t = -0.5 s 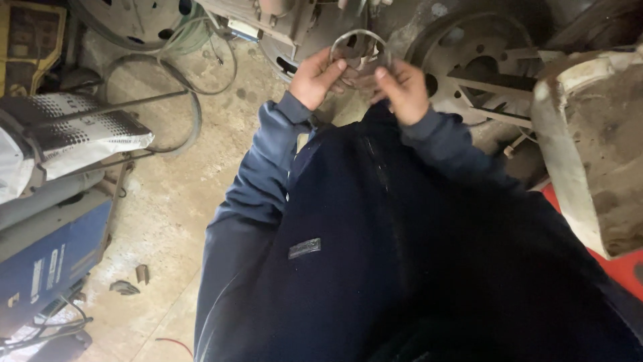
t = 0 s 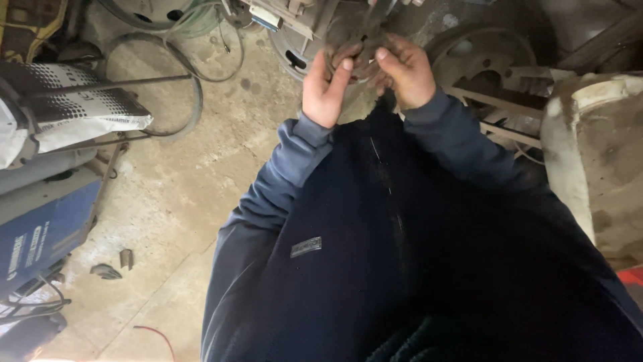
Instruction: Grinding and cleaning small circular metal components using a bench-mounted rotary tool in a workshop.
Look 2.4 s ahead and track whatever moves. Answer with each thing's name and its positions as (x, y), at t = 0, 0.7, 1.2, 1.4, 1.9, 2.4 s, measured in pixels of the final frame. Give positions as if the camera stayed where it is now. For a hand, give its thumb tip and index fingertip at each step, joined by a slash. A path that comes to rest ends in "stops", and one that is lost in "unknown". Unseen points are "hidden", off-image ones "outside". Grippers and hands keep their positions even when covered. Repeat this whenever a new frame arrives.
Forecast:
thin metal ring: (357, 55) (392, 60) (362, 82) (363, 70) (335, 55) (373, 47)
left hand: (348, 65)/(347, 44) (368, 66)/(372, 54) (348, 77)/(358, 62) (348, 67)/(359, 61) (331, 68)/(329, 47) (362, 55)/(367, 41)
right hand: (381, 54)/(369, 45) (411, 77)/(409, 65) (392, 92)/(390, 74) (399, 83)/(386, 76) (363, 52)/(355, 57) (399, 58)/(387, 66)

